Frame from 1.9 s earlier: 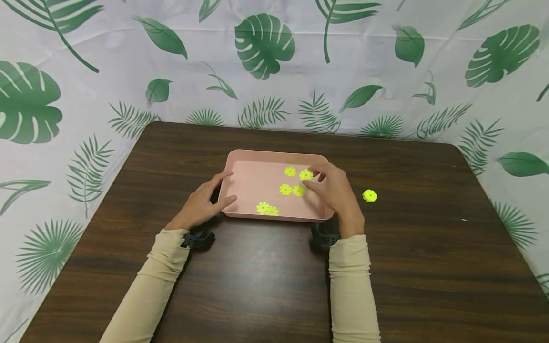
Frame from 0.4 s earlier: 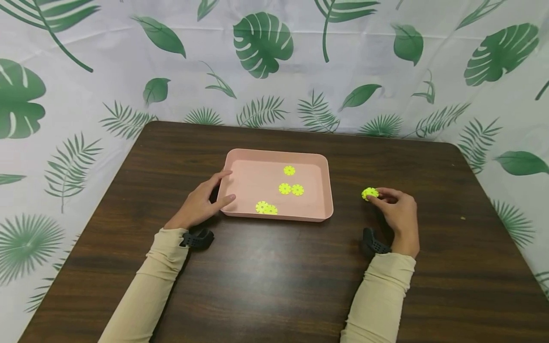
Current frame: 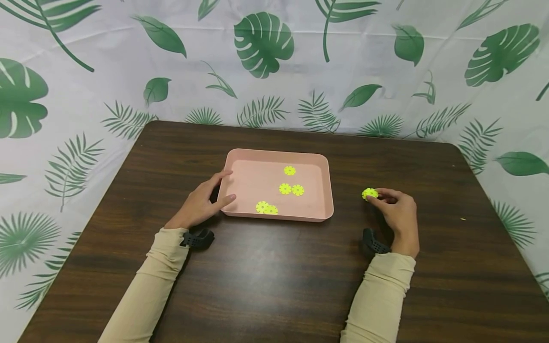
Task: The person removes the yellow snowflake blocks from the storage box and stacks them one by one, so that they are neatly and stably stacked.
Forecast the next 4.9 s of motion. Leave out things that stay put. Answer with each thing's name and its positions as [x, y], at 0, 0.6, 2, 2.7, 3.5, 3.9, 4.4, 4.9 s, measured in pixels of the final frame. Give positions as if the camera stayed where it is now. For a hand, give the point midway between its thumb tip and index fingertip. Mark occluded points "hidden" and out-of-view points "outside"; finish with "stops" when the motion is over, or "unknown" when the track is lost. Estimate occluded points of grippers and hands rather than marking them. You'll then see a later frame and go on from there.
right hand: [374, 195] [373, 195] [365, 179] [301, 168] [288, 174] stops

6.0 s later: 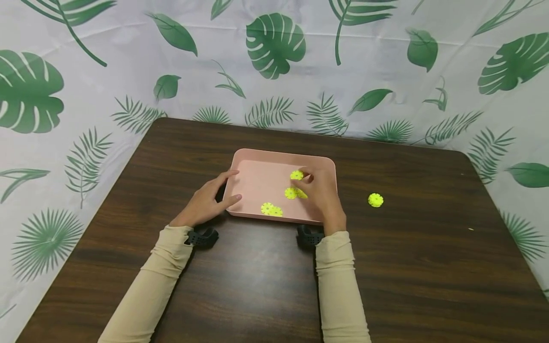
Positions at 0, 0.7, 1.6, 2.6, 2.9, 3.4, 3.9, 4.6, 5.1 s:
yellow snowflake block: [297, 175] [328, 171] [386, 191] [377, 198] stops
right hand: [296, 178] [329, 173] [386, 191] [380, 199] stops

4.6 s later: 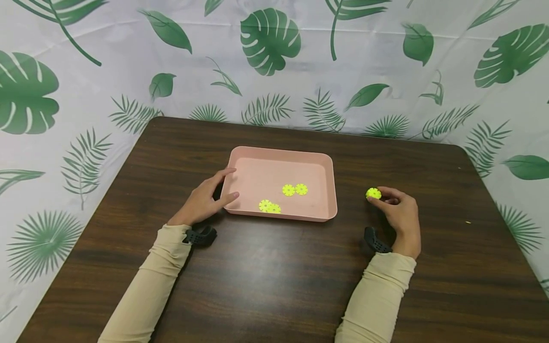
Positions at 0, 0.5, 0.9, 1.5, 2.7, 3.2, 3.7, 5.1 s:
yellow snowflake block: [288, 190] [288, 190] [288, 190] [288, 190] [286, 189] [285, 189] [289, 184] [378, 188]
right hand: [376, 194] [376, 195] [380, 189] [344, 169] [289, 191] [286, 190] [290, 188] [380, 188]

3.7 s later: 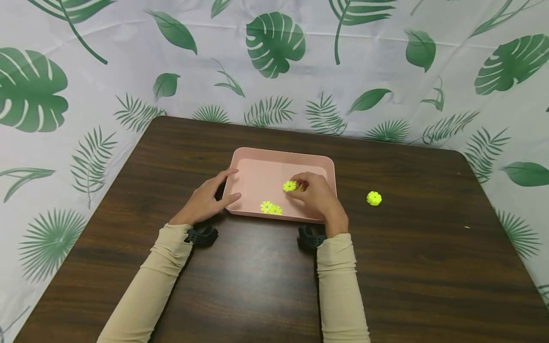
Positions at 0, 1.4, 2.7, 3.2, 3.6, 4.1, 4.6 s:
yellow snowflake block: [290, 186] [379, 192] [375, 195] stops
right hand: [291, 189] [381, 192] [378, 196] [378, 197] [379, 197] [382, 192] [355, 176]

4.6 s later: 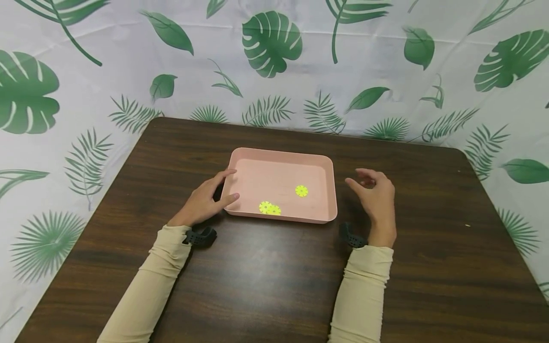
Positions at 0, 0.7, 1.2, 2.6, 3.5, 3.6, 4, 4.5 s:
yellow snowflake block: [301, 191] [300, 191] [298, 191] [289, 188] [295, 181] [303, 178] [333, 174] [369, 183]
right hand: [354, 176] [304, 186] [301, 194] [289, 189] [297, 185] [304, 181] [334, 175] [369, 182]

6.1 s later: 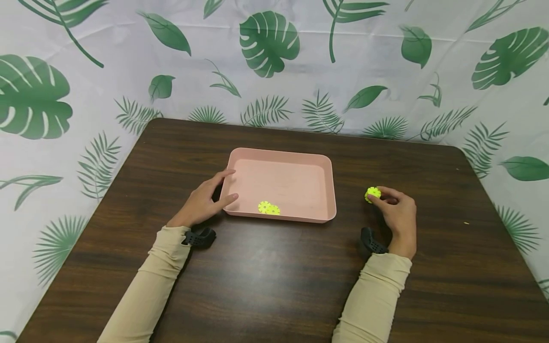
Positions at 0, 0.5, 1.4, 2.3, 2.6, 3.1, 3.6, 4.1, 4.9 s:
right hand: [375, 192] [376, 193] [377, 197] [375, 193] [374, 193] [375, 193] [375, 194] [376, 179] [272, 202]

